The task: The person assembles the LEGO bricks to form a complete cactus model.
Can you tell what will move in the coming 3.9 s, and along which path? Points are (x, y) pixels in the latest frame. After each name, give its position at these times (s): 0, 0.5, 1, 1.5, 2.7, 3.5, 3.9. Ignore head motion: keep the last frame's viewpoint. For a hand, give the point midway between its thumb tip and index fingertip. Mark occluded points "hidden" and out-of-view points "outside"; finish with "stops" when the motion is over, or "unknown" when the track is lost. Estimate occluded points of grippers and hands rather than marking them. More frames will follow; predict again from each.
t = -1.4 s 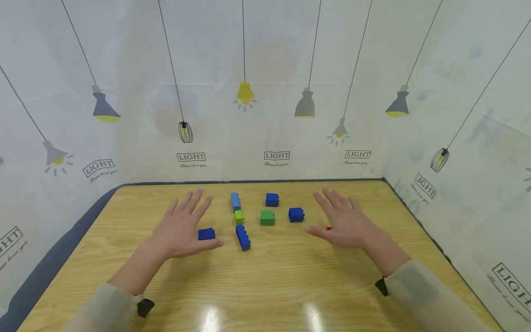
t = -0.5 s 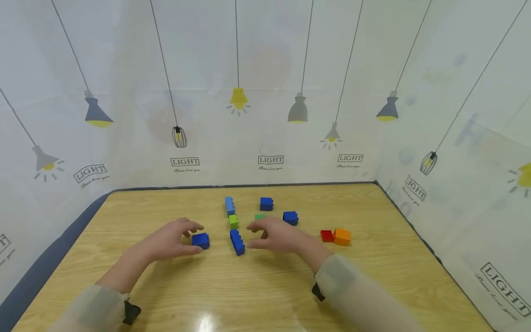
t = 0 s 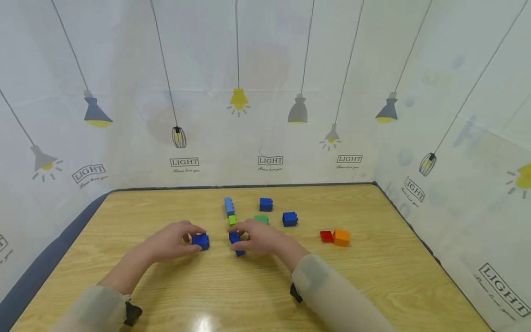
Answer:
dark blue square brick: (200, 242) (205, 244) (214, 248) (234, 251) (258, 264) (259, 271) (260, 271)
long dark blue brick: (236, 243) (249, 245) (266, 253) (276, 255) (285, 253) (266, 259) (266, 260)
left hand: (208, 239) (213, 241) (224, 244) (241, 248) (257, 260) stops
right hand: (232, 235) (245, 240) (266, 248) (278, 253) (281, 248) (263, 256) (261, 255)

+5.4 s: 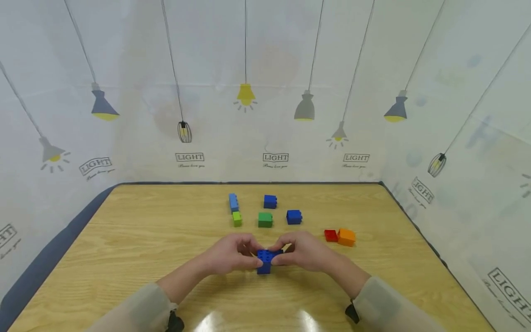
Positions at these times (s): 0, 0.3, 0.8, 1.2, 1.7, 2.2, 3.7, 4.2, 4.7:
lime green square brick: (236, 219) (236, 219) (236, 219) (236, 219) (236, 219) (236, 219) (239, 221) (240, 220) (245, 227)
left hand: (263, 254) (262, 254) (262, 254) (262, 254) (257, 249) (240, 221) (242, 217) (244, 215) (247, 223)

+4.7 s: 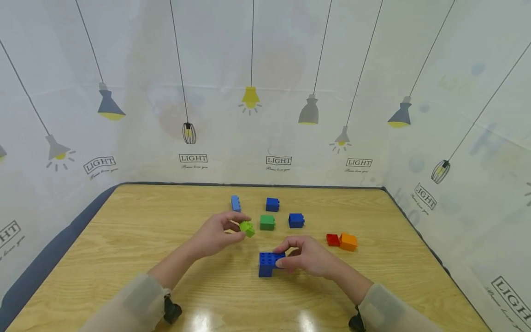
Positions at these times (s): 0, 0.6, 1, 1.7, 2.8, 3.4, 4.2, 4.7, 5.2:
lime green square brick: (247, 229) (256, 245) (265, 254) stops
left hand: (250, 225) (257, 241) (264, 250) (269, 248) (270, 250) (270, 250) (270, 250) (264, 246) (241, 218)

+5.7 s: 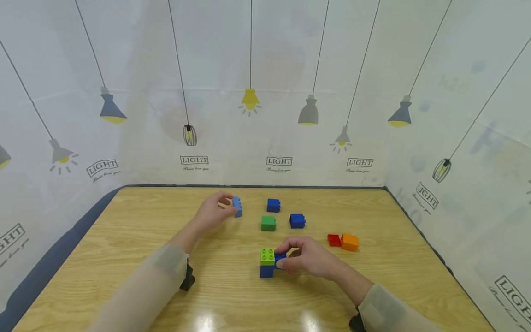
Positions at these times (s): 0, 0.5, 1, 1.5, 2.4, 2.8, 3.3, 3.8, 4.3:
long light blue brick: (237, 207) (237, 204) (234, 206) (232, 206) (243, 212) (248, 218) (252, 230) (258, 246) (261, 249)
left hand: (238, 201) (244, 200) (239, 204) (238, 203) (250, 209) (257, 215) (262, 226) (268, 241) (271, 243)

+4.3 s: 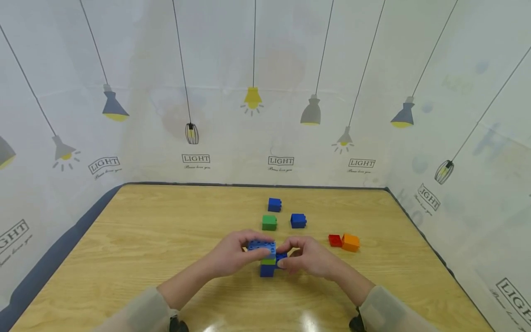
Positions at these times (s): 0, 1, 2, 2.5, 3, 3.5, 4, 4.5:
left hand: (272, 242) (273, 246) (273, 245) (272, 245) (261, 246) stops
right hand: (278, 254) (278, 254) (278, 253) (278, 254) (278, 254) (278, 254) (273, 242) (272, 243)

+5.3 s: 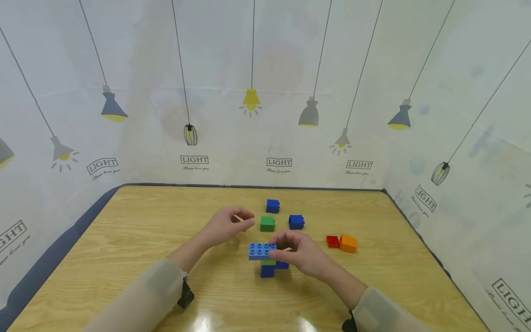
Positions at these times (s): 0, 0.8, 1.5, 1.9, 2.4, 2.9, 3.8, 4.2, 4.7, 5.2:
green square brick: (267, 223) (267, 223) (266, 223) (260, 218) (251, 214) (246, 219) (243, 232) (246, 239) (248, 242) (249, 242)
left hand: (256, 217) (266, 217) (267, 220) (260, 217) (254, 212) (249, 218) (249, 226) (253, 234) stops

